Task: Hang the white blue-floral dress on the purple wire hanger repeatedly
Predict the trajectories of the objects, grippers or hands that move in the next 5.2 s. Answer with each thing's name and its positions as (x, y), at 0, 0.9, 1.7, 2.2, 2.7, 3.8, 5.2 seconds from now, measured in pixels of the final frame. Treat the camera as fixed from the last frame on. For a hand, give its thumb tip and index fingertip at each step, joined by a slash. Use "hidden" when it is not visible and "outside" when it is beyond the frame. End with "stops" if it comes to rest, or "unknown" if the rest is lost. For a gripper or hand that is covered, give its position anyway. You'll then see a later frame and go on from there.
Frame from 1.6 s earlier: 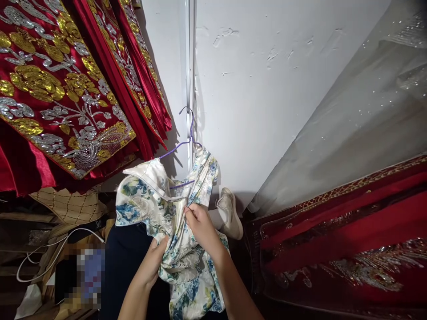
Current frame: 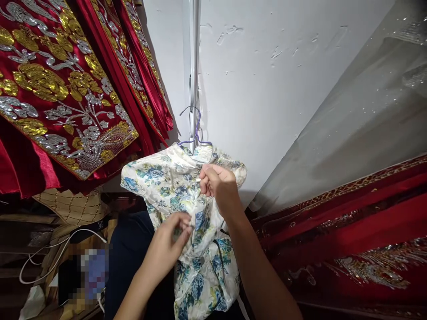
white blue-floral dress: (197, 218) (196, 229) (203, 253) (202, 249) (192, 232) (207, 222) (183, 262)
purple wire hanger: (193, 143) (193, 143) (193, 143) (193, 143) (193, 143) (195, 144) (153, 207)
left hand: (187, 227)/(190, 224) (150, 200)/(153, 203) (212, 213)/(220, 213) (184, 228)/(183, 224) (142, 192)/(139, 188) (167, 168)/(170, 167) (141, 212)/(144, 224)
right hand: (204, 164)/(202, 178) (197, 216)/(196, 232) (219, 186)/(194, 202) (219, 214)/(229, 210) (203, 173)/(203, 180) (218, 164)/(213, 163) (215, 187)/(209, 171)

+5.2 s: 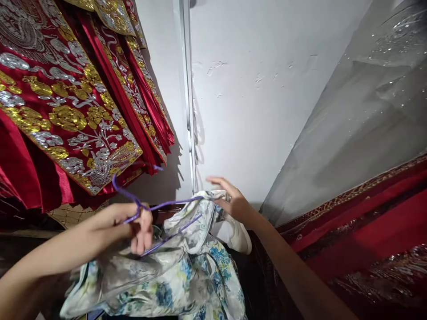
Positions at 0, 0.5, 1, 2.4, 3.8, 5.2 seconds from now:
white blue-floral dress: (180, 271) (188, 219) (199, 232) (196, 229) (201, 232) (196, 262)
purple wire hanger: (152, 218) (188, 151) (190, 169) (184, 169) stops
left hand: (142, 222)/(145, 234) (165, 196)/(164, 189) (191, 201)/(190, 214) (199, 234)/(200, 236) (172, 215)/(171, 219) (191, 233)/(198, 211)
right hand: (212, 198)/(206, 183) (241, 156)/(235, 156) (239, 164)/(235, 154) (198, 237)/(198, 250) (206, 224)/(205, 239) unknown

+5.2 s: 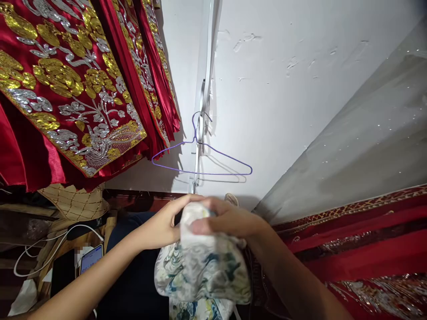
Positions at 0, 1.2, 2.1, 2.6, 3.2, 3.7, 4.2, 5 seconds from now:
white blue-floral dress: (202, 262) (194, 239) (207, 229) (207, 226) (208, 222) (165, 268) (203, 224) (190, 225)
purple wire hanger: (199, 160) (199, 160) (199, 160) (183, 153) (168, 145) (158, 182) (230, 157) (199, 158)
left hand: (198, 231)/(206, 207) (143, 191)/(138, 192) (167, 149)/(165, 167) unknown

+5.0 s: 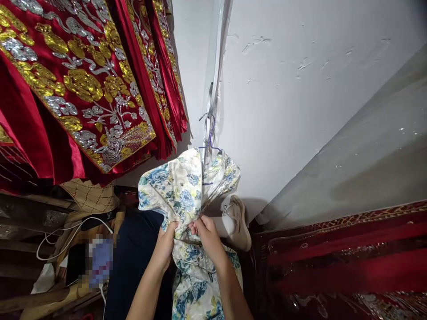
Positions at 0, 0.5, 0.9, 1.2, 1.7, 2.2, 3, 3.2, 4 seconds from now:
white blue-floral dress: (193, 222) (194, 213) (200, 213) (201, 215) (203, 222) (195, 217) (209, 262) (218, 262) (204, 239)
left hand: (178, 219)/(180, 214) (201, 236)/(202, 230) (203, 222)/(200, 231) (205, 228)/(201, 234) (204, 177)/(209, 173) unknown
right hand: (193, 215)/(193, 230) (207, 230)/(204, 242) (206, 215)/(203, 223) (221, 166)/(214, 170) (215, 179)/(208, 186) (205, 221)/(203, 231) (229, 225)/(220, 226) (235, 228)/(212, 235) (223, 170)/(220, 174)

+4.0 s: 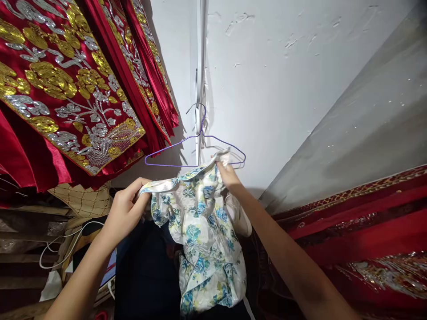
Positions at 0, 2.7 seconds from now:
white blue-floral dress: (204, 231) (208, 216)
left hand: (148, 190)/(153, 190) (160, 162)/(159, 169)
right hand: (218, 161)/(215, 166) (262, 162)/(244, 159)

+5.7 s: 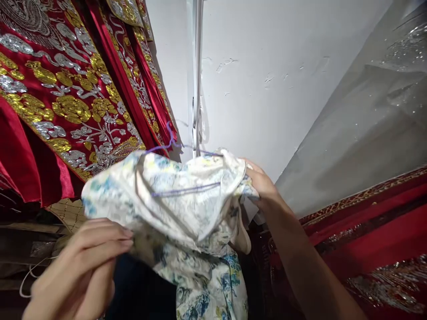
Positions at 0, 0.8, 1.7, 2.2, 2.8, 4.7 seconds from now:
white blue-floral dress: (190, 231) (198, 232) (194, 228) (196, 228) (197, 224) (204, 225)
purple wire hanger: (177, 167) (193, 161) stops
left hand: (124, 251)/(139, 250) (186, 222)/(187, 224) (194, 240)/(194, 241) (196, 239)/(200, 237) (197, 238)/(199, 240) (170, 217)/(172, 220)
right hand: (235, 164)/(235, 164) (257, 212)/(257, 209) (196, 233)/(194, 247) (197, 234)/(199, 252) (199, 235)/(198, 247) (194, 246)/(195, 261)

